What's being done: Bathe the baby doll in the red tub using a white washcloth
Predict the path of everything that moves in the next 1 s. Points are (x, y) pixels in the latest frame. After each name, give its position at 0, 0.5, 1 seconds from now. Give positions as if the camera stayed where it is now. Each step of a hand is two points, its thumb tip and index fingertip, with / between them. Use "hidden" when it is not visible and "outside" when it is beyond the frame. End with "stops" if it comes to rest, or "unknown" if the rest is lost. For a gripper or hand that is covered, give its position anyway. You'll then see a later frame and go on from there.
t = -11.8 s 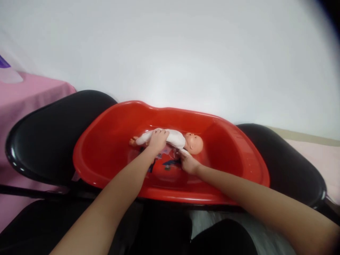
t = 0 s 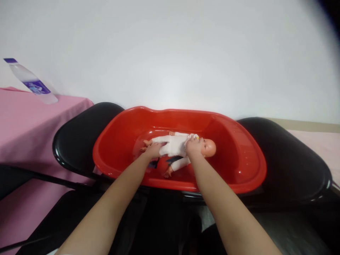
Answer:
white washcloth: (191, 140) (171, 141) (171, 149)
left hand: (163, 155)/(163, 145) (154, 153)/(155, 148) (155, 151)/(155, 147)
right hand: (188, 148)/(189, 138) (172, 132)/(172, 137) (176, 139)/(182, 133)

